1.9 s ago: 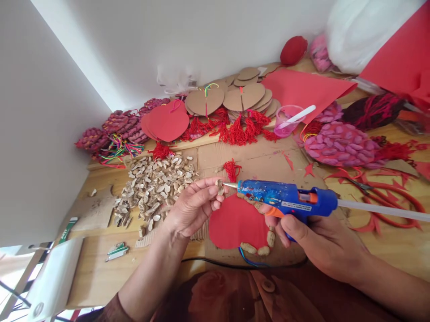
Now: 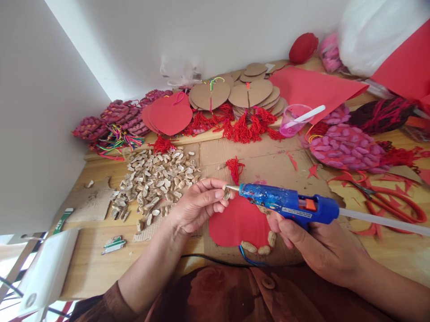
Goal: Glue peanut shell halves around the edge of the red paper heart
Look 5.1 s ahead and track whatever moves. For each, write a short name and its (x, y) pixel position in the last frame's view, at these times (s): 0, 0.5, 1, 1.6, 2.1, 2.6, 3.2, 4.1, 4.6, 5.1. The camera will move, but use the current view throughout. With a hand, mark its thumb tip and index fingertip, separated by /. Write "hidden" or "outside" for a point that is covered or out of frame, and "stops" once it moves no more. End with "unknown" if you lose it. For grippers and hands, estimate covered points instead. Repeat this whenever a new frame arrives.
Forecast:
peanut shell half: (227, 192) (227, 191) (226, 192) (220, 189) (218, 187) (219, 187) (219, 188) (219, 189) (219, 190) (216, 188)
left hand: (225, 193)/(226, 188) (225, 193)/(224, 188) (224, 195)/(224, 191) (219, 190)/(220, 183) (219, 190)/(219, 183) (221, 190)/(221, 184) (220, 190)/(220, 185) (219, 189)/(220, 186) (219, 190)/(219, 186) (216, 187)/(217, 185)
right hand: (277, 219)/(282, 234) (278, 219)/(285, 237) (276, 220)/(281, 234) (280, 227)/(279, 235) (275, 224)/(281, 236) stops

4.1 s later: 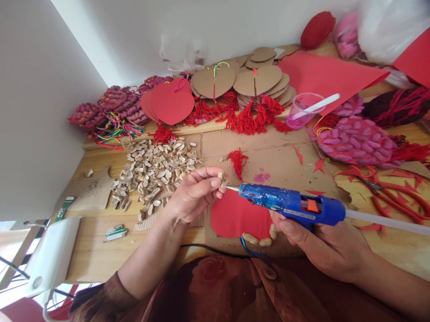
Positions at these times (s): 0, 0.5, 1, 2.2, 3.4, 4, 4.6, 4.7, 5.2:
blue hot glue gun: (296, 205) (296, 204) hidden (289, 173) (287, 172) stops
peanut shell half: (222, 181) (223, 182) (220, 179) (235, 186) (235, 186) stops
left hand: (223, 181)/(223, 177) (223, 181)/(223, 178) (220, 179)/(220, 177) (232, 187)/(236, 185) (225, 190)/(231, 183) (232, 187)/(238, 187) (232, 186)/(240, 184) (233, 186)/(241, 184) (233, 192)/(240, 189)

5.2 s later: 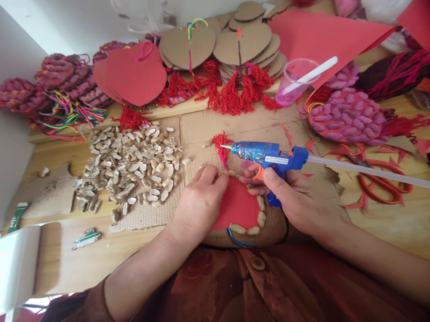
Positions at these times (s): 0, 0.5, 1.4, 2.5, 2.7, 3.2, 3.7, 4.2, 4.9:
blue hot glue gun: (273, 157) (273, 157) (281, 152) (356, 132) (364, 134) (319, 145) (337, 135) (311, 143) (297, 149)
left hand: (217, 181)/(226, 178) (223, 182)/(224, 178) (208, 195)/(227, 173) (195, 210)/(202, 202) (207, 224)/(216, 216) (193, 219)/(189, 195) (196, 223)/(191, 200) (198, 223)/(194, 200) (214, 223)/(207, 182)
right hand: (262, 167)/(248, 173) (261, 169)/(247, 165) (271, 161)/(258, 166) (360, 142)/(300, 152) (364, 146)/(303, 156) (319, 154)/(276, 167) (347, 141)/(295, 159) (314, 150)/(272, 164) (302, 157)/(268, 168)

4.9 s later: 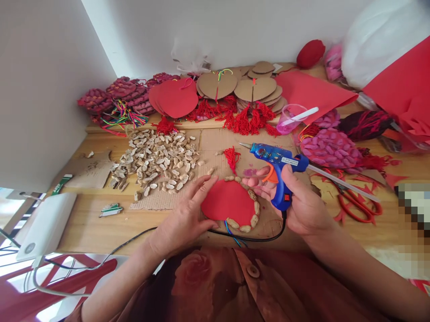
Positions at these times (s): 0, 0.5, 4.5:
left hand: (215, 215)/(217, 177) (207, 196)/(214, 168) (189, 169)/(188, 165)

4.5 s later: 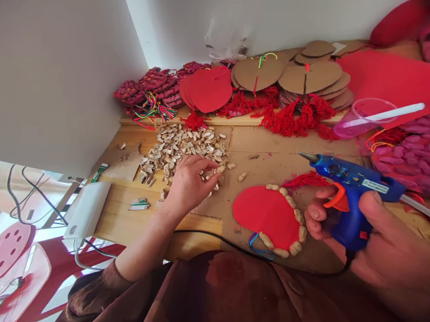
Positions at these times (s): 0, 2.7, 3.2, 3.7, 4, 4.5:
blue hot glue gun: (359, 182) hidden hidden (346, 179) (346, 180) (341, 180)
peanut shell half: hidden hidden hidden (192, 185) (190, 184) (253, 193)
left hand: (218, 172)/(218, 168) (176, 176)/(182, 173) (188, 179)/(188, 181) (191, 185)/(194, 183) (189, 185)/(192, 182) (247, 193)/(249, 190)

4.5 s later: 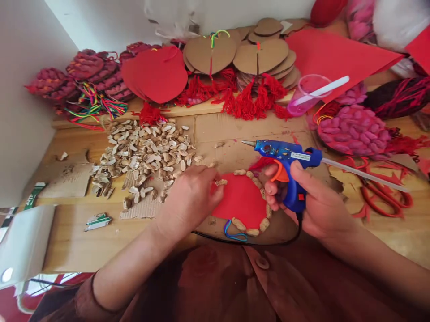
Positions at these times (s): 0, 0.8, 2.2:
peanut shell half: (222, 182) (228, 174) (229, 175)
left hand: (216, 183)/(218, 180) (224, 176)/(225, 168) (227, 175)/(228, 173)

